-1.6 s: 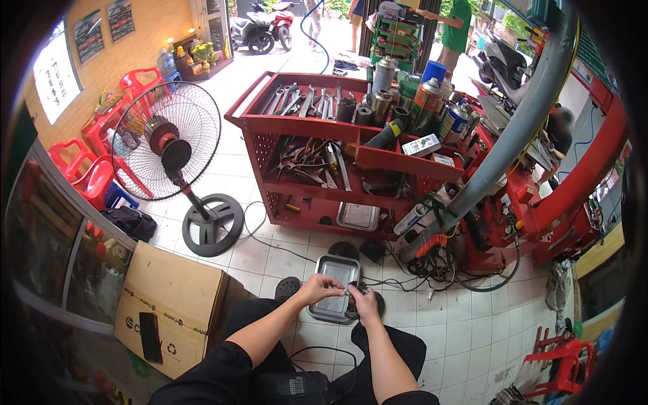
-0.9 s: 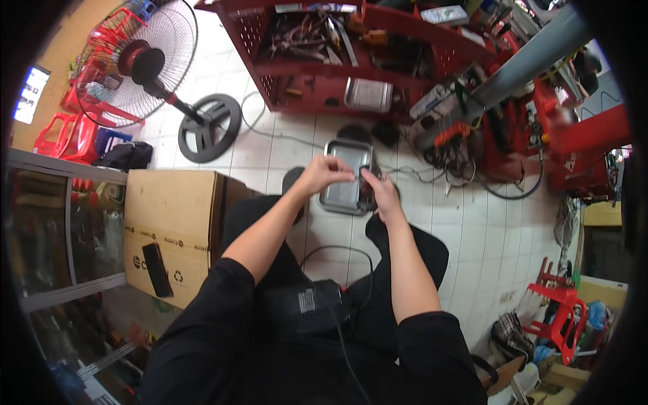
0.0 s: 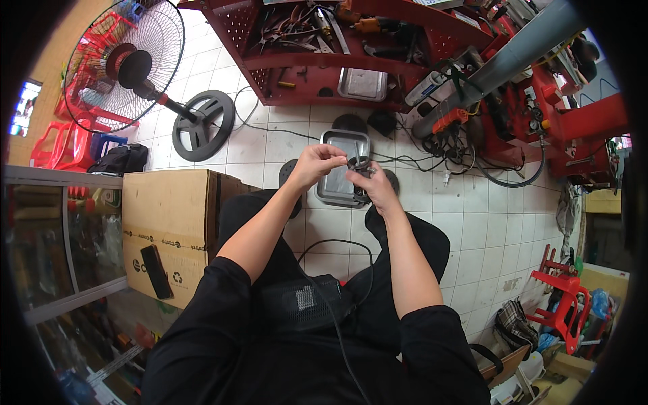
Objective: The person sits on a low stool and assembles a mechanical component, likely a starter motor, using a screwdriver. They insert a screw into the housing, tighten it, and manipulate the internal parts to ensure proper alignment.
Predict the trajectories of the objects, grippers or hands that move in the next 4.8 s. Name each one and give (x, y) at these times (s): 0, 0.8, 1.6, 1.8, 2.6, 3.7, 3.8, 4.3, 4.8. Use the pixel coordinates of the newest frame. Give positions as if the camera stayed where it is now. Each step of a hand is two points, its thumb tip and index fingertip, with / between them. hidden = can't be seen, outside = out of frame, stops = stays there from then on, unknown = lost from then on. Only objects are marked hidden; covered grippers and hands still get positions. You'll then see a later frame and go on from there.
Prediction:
left hand: (344, 158)/(344, 157) (342, 155)/(343, 153) (347, 157)/(346, 158) (350, 161)/(351, 154) (346, 155)/(349, 160) (353, 165)/(350, 168) (351, 164)/(347, 170) (350, 162)/(348, 173) (332, 151)/(342, 161)

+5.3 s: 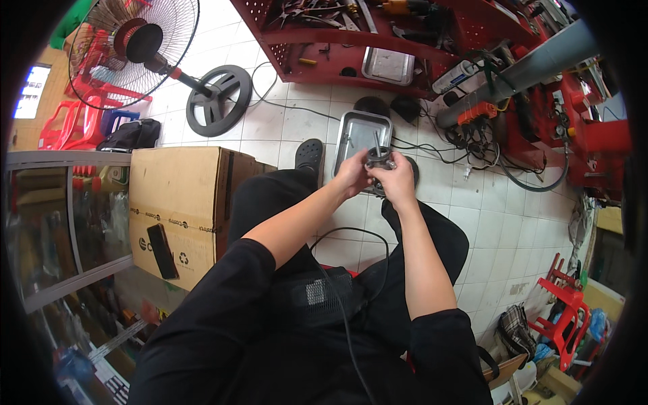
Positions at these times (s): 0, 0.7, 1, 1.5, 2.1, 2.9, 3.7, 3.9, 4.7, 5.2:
dark metal geared housing with shaft: (378, 165) (392, 167) (400, 169) (395, 164) (344, 177) (352, 166) (349, 168) (347, 168) (353, 161) (386, 139)
small silver screw: hidden hidden (413, 182) (414, 168) (366, 168) (370, 169) (376, 161) (375, 160) (371, 166) hidden
left hand: (366, 148)/(377, 157) (362, 158)/(366, 165) (344, 151)/(347, 155) (369, 128)/(375, 140) (358, 182)/(354, 163) (364, 180)/(359, 164) (363, 174)/(361, 165) (362, 176)/(360, 164) (366, 177)/(364, 160) (384, 154)/(382, 135)
right hand: (372, 168)/(379, 160) (386, 173)/(396, 168) (395, 178)/(401, 170) (391, 166)/(395, 158) (371, 172)/(369, 169) (375, 168)/(374, 166) (372, 160)/(371, 157) (371, 159)/(370, 157) (378, 168)/(380, 154) (401, 136)/(396, 142)

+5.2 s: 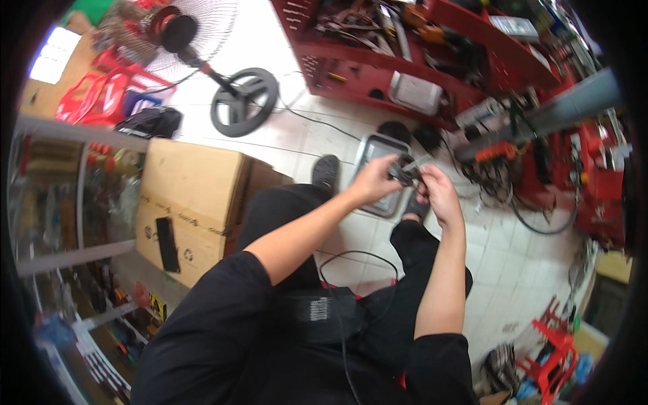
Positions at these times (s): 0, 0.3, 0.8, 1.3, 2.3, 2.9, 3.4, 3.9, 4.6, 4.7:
dark metal geared housing with shaft: (404, 170) (399, 171) (395, 168) (395, 168) (393, 164) stops
right hand: (419, 169)/(413, 174) (422, 165)/(417, 167) (418, 162)/(414, 166) (412, 173)/(411, 169) (421, 157)/(414, 170) (418, 161)/(412, 170) (417, 168)/(413, 172) (413, 166)/(415, 163) stops

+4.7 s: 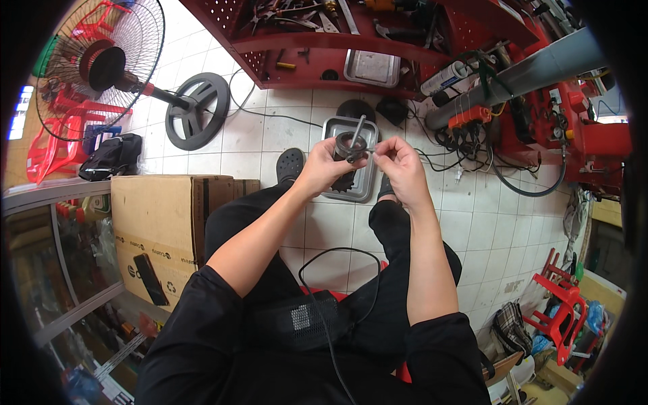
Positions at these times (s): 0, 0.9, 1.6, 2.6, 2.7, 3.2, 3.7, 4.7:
small silver screw: (372, 152) (386, 154) (387, 153) hidden hidden hidden hidden (369, 151)
left hand: (364, 164)/(360, 149) (360, 174)/(360, 158) (356, 171)/(358, 155) (357, 176)/(359, 158) (358, 176)/(360, 158) (359, 176)/(360, 159) (358, 175)/(358, 158) (360, 169)/(359, 154)
right hand: (376, 152)/(379, 146) (379, 154)/(377, 156) (386, 146)/(381, 153) (377, 156)/(374, 157) (376, 155)/(374, 156) (376, 158)/(373, 168) (376, 163)/(372, 166) (375, 153)/(373, 151)

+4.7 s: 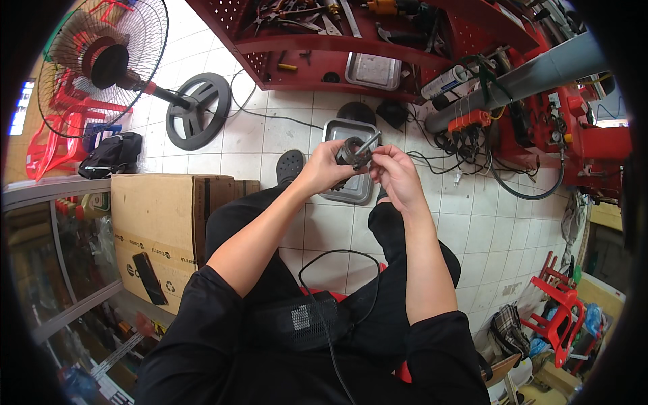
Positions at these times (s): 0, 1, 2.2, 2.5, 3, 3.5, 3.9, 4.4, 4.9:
dark metal geared housing with shaft: (352, 156) (352, 168) (352, 174) (344, 157) (309, 141) (312, 139) (334, 147) (348, 157) (346, 157)
small silver screw: (372, 153) hidden hidden hidden hidden hidden (376, 138) (367, 153) (364, 160)
left hand: (362, 171)/(361, 156) (366, 177)/(366, 168) (362, 189)/(361, 181) (357, 165)/(356, 158) (316, 124)/(315, 126) (326, 126)/(323, 129) (350, 148)/(345, 145) (364, 167)/(360, 154) (362, 166)/(355, 156)
right hand: (377, 155)/(376, 153) (379, 151)/(367, 155) (369, 153)/(353, 168) (367, 171)/(358, 177) (353, 193)/(352, 196) (356, 176)/(354, 177) (374, 145)/(373, 133) (372, 156)/(368, 152) (367, 158)/(368, 156)

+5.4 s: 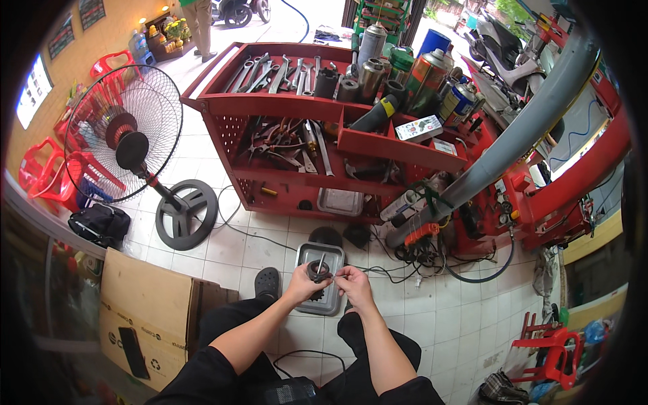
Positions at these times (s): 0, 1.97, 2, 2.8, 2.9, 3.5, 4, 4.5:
small silver screw: (334, 275) (336, 273) (336, 273) (349, 276) (335, 270) stops
left hand: (331, 281)/(324, 274) (330, 283)/(327, 273) (330, 283)/(327, 273) (325, 276)/(320, 267) (323, 274)/(321, 265) (326, 274)/(322, 268) (323, 269)/(317, 261) (324, 269)/(319, 263)

